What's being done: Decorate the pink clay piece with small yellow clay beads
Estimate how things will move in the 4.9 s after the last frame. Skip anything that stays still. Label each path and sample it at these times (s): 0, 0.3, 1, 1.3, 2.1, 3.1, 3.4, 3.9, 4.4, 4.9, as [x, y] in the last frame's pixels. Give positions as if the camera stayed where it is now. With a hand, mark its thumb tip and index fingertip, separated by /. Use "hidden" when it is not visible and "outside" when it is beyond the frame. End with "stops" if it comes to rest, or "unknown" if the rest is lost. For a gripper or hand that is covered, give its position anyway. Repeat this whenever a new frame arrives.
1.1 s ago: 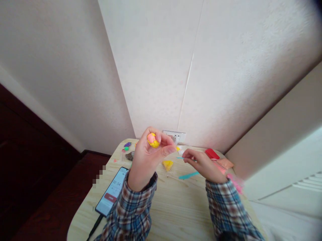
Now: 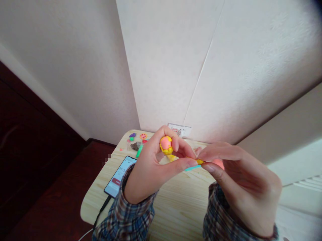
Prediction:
pink clay piece with yellow beads: [167, 145] [169, 145] [173, 143] [170, 156] [172, 162] [168, 162] [169, 162] stops
small yellow clay strip: [200, 162] [199, 162] [203, 162] [194, 164] [182, 166] [179, 166] [179, 167] [178, 166] [179, 167] [179, 168]
left hand: [201, 160]/[175, 153] [208, 166]/[178, 154] [198, 155]/[180, 147] [185, 165]/[175, 158] [185, 167]/[176, 165] [179, 166]/[172, 165] [180, 166]/[175, 165] [180, 166]/[174, 165] [180, 168]/[174, 165] [184, 169]/[174, 166]
right hand: [198, 164]/[199, 163] [199, 163]/[198, 165] [200, 158]/[202, 163] [181, 164]/[184, 168] [183, 164]/[184, 171] [182, 165]/[180, 169] [182, 166]/[180, 168] [180, 168]/[178, 167] stops

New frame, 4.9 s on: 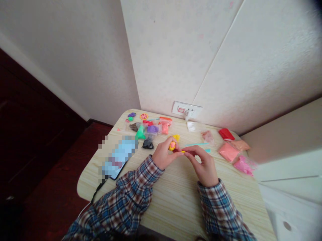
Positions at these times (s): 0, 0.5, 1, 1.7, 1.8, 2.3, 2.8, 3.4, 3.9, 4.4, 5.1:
pink clay piece with yellow beads: [173, 146] [172, 145] [173, 147] [180, 159] [179, 159] [178, 157] [179, 153] [244, 132] [239, 119] [236, 110] [239, 111]
small yellow clay strip: [183, 152] [182, 151] [184, 153] hidden hidden hidden hidden [179, 162] stops
left hand: [189, 154]/[177, 150] [190, 154]/[176, 148] [188, 153]/[178, 152] [181, 166]/[180, 162] [181, 166]/[180, 162] [179, 163]/[179, 161] [187, 160]/[181, 157] unknown
right hand: [184, 152]/[182, 152] [186, 153]/[183, 156] [187, 153]/[185, 157] [202, 146]/[199, 154] [200, 147]/[198, 152] [205, 146]/[200, 151] [211, 143]/[206, 141] unknown

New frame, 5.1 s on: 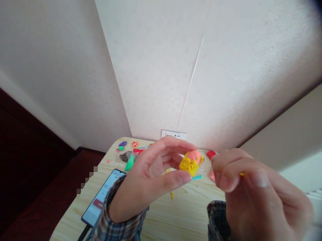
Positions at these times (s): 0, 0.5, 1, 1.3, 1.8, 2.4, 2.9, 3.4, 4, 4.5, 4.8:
pink clay piece with yellow beads: [191, 163] [200, 175] [195, 171] [196, 171] [196, 171] [193, 170] [193, 173] [195, 172] [194, 170] [191, 166] [193, 165]
tiny yellow clay bead: [242, 175] [251, 182] [235, 170] [229, 177] [229, 177] [231, 176] [229, 178] [215, 174] stops
left hand: [196, 178]/[199, 151] [206, 197]/[212, 164] [203, 190]/[209, 161] [204, 184]/[216, 159] [204, 188]/[208, 162] [198, 181]/[206, 157] [199, 177]/[213, 163] [201, 180]/[210, 160] [186, 153]/[200, 163] [208, 178]/[208, 157] [207, 176]/[205, 159]
right hand: [245, 171]/[221, 196] [250, 152]/[253, 216] [239, 173]/[220, 175] [216, 174]/[221, 173] [224, 174]/[218, 176] [222, 173]/[220, 175] [216, 177]/[223, 177] [210, 172]/[209, 169] [211, 172]/[211, 172] [227, 176]/[220, 197] [208, 177]/[207, 182]

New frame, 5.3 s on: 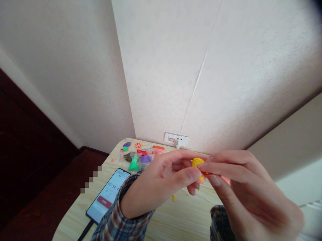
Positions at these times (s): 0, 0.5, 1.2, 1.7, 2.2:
left hand: [210, 169]/[218, 164] [214, 170]/[222, 174] [206, 162]/[214, 165] [213, 168]/[220, 166] [212, 168]/[219, 164]
right hand: [206, 172]/[198, 170] [210, 176]/[200, 172] [221, 181]/[196, 168] [221, 187]/[205, 182] [236, 191]/[207, 180]

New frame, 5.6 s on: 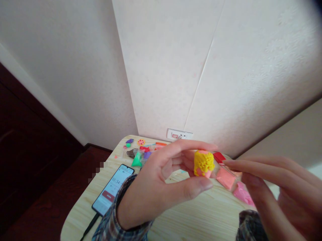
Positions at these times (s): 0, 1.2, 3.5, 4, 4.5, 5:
pink clay piece with yellow beads: [204, 164] [179, 139] [182, 141] [182, 140] stops
small yellow clay strip: hidden [208, 158] [199, 166] stops
left hand: [220, 182]/[220, 152] [189, 159]/[187, 128] [202, 161]/[190, 130] [204, 158]/[188, 130] [200, 162]/[187, 130] [198, 163]/[188, 128]
right hand: [234, 174]/[218, 165] [208, 154]/[207, 159] unknown

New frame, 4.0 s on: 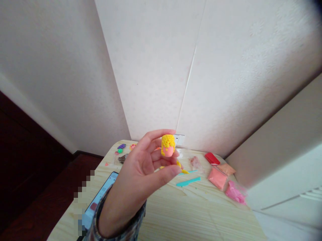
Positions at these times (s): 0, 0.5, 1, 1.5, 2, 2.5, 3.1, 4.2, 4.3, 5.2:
pink clay piece with yellow beads: [168, 145] [167, 147] [165, 147] [167, 147] [167, 148] [168, 149] [168, 151] [166, 150] [167, 151] [170, 153]
left hand: [189, 163]/[175, 135] [186, 167]/[173, 135] [183, 169]/[173, 134] [183, 172]/[174, 136] [181, 171]/[174, 136] [183, 172]/[176, 137] [183, 172]/[177, 139] [186, 169]/[176, 138] [186, 168]/[178, 138] [184, 173]/[183, 142]

